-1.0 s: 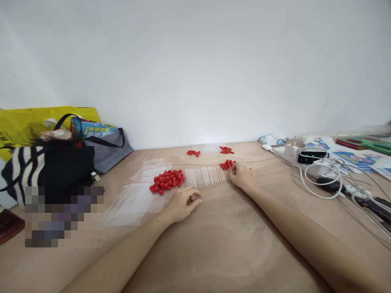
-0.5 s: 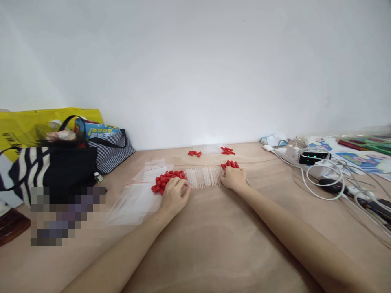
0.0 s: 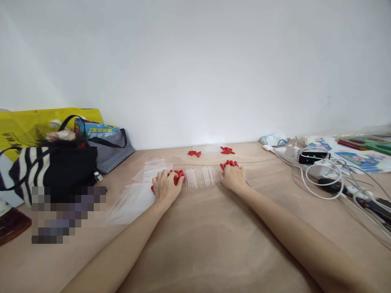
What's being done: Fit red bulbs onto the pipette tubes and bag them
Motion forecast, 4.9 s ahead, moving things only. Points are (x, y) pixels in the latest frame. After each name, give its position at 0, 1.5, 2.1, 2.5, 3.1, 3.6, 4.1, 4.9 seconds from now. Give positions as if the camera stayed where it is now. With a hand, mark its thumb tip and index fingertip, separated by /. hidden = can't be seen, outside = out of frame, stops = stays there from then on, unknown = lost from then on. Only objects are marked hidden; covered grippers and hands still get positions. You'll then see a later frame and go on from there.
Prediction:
red rubber bulb: (176, 179) (198, 196) (198, 203) (199, 206) (200, 194) (235, 164) hidden hidden
clear pipette tube: hidden (210, 196) (210, 202) (210, 205) (211, 197) (239, 171) hidden hidden
left hand: (182, 177)/(178, 178) (201, 198)/(201, 200) (203, 204)/(204, 208) (205, 207)/(205, 211) (200, 199)/(201, 188) (198, 201)/(199, 199) (191, 188)/(189, 191) (190, 167)/(187, 171)
right hand: (223, 173)/(226, 173) (218, 198)/(212, 199) (216, 202)/(214, 206) (214, 206)/(210, 209) (217, 199)/(213, 199) (237, 171)/(237, 168) (230, 173)/(230, 174) (218, 174)/(219, 175)

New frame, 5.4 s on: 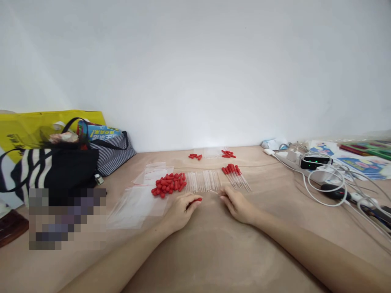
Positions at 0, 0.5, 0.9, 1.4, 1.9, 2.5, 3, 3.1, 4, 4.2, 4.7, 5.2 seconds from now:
red rubber bulb: (199, 199) (196, 203) (197, 208) (197, 209) (199, 210) (197, 200) (230, 168) (230, 168) hidden hidden hidden hidden
clear pipette tube: (217, 193) (210, 203) (210, 206) (210, 208) (209, 210) (211, 201) (233, 176) (233, 177) hidden hidden hidden hidden
red rubber bulb: hidden hidden hidden hidden hidden hidden hidden hidden (177, 180) (178, 180) (194, 205) (195, 205)
clear pipette tube: hidden hidden hidden hidden hidden hidden hidden hidden hidden (219, 190) (216, 197) (214, 199)
left hand: (199, 202)/(204, 201) (201, 205)/(205, 206) (203, 208)/(205, 212) (203, 209)/(205, 213) (205, 212)/(205, 216) (200, 205)/(202, 194) (198, 207)/(200, 206) (198, 207)/(200, 206) (185, 186)/(186, 180) (185, 184)/(186, 183) (191, 207)/(193, 207) (197, 206)/(200, 208)
right hand: (223, 197)/(219, 197) (217, 207)/(213, 209) (217, 209)/(212, 210) (215, 209)/(213, 212) (213, 211)/(211, 216) (218, 204)/(215, 205) (231, 177)/(229, 175) (231, 177)/(229, 177) (222, 178)/(224, 178) (224, 193)/(225, 195) (227, 199)/(218, 198) (221, 202)/(215, 201)

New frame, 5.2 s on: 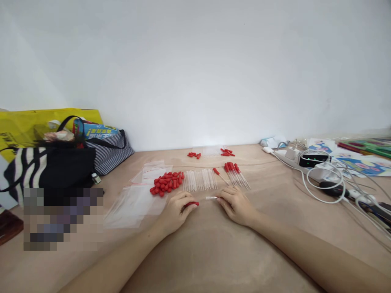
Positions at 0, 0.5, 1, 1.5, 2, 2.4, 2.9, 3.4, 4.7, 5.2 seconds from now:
red rubber bulb: (193, 203) (196, 202) (193, 204) (195, 207) (196, 210) (196, 205) (202, 189) (224, 167) hidden hidden
clear pipette tube: (213, 198) (208, 200) (207, 203) (208, 205) (207, 209) (207, 204) (213, 194) (229, 175) hidden hidden
left hand: (196, 205)/(199, 207) (197, 204)/(202, 202) (198, 205)/(200, 208) (201, 207)/(201, 212) (202, 210)/(203, 216) (201, 206)/(203, 210) (197, 206)/(195, 188) (196, 205)/(195, 203) (186, 174)/(179, 175) unknown
right hand: (219, 200)/(214, 200) (216, 203)/(211, 203) (215, 205)/(208, 204) (217, 205)/(211, 206) (212, 208)/(210, 215) (210, 205)/(206, 211) (218, 197)/(215, 199) (227, 173)/(228, 175) (218, 176)/(219, 178) (222, 173)/(224, 177)

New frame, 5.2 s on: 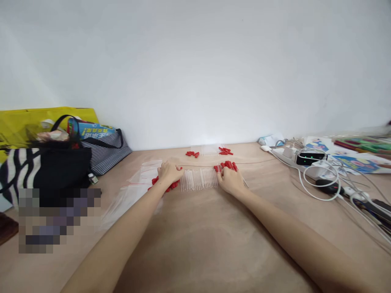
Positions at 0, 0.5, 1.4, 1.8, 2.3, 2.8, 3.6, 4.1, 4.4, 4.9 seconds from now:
red rubber bulb: hidden hidden (200, 206) (207, 204) (192, 200) (194, 203) (196, 198) (194, 208) (196, 212) (194, 206)
clear pipette tube: hidden (229, 178) (209, 192) (210, 191) (215, 187) (210, 193) (205, 198) (208, 206) (206, 209) (205, 205)
right hand: (220, 173)/(222, 176) (231, 183)/(233, 186) (217, 196)/(210, 195) (218, 195)/(213, 197) (222, 191)/(218, 194) (217, 196)/(213, 199) (212, 203)/(207, 204) (214, 206)/(211, 209) (212, 210)/(209, 213) (207, 205)/(204, 211)

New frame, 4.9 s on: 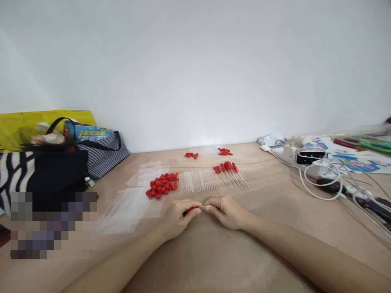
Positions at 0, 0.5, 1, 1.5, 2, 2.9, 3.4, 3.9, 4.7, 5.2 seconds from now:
red rubber bulb: (193, 208) (192, 208) (216, 165) (219, 168) hidden hidden hidden hidden hidden hidden
clear pipette tube: (204, 207) (205, 207) (225, 175) (224, 176) hidden hidden hidden hidden hidden hidden
left hand: (200, 210)/(204, 210) (192, 208)/(201, 205) (191, 211)/(196, 194) (190, 211)/(195, 201) (190, 211)/(195, 210) (190, 211)/(194, 211) (179, 191)/(179, 193) (175, 186)/(177, 189) (195, 206)/(196, 205) (195, 205)/(195, 205)
right hand: (207, 207)/(204, 214) (211, 211)/(206, 211) (227, 177)/(226, 180) (226, 177)/(226, 179) (228, 177)/(228, 180) (220, 173)/(221, 176) (216, 178)/(219, 179) (219, 174)/(223, 180) (215, 200)/(210, 202) (211, 206)/(207, 206)

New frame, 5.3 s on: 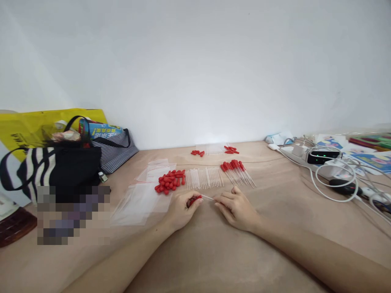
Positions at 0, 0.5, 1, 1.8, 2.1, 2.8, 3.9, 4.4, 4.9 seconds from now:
red rubber bulb: (195, 198) (196, 206) (199, 210) (200, 205) (204, 186) (236, 164) hidden hidden hidden
clear pipette tube: (208, 198) (210, 204) (212, 208) (209, 205) (215, 190) (239, 173) hidden hidden hidden
red rubber bulb: hidden hidden hidden hidden hidden hidden (180, 180) (195, 193) (199, 210)
left hand: (202, 199)/(202, 201) (201, 207)/(203, 210) (204, 210)/(205, 214) (202, 205)/(205, 209) (201, 203)/(198, 182) (201, 208)/(203, 203) (183, 183)/(182, 182) (190, 195)/(194, 194) (203, 213)/(206, 204)
right hand: (218, 205)/(213, 204) (220, 203)/(214, 205) (220, 206)/(218, 209) (215, 207)/(211, 207) (223, 193)/(219, 194) (236, 171)/(237, 171) (222, 175)/(223, 178) (229, 190)/(229, 192) (228, 195)/(219, 190)

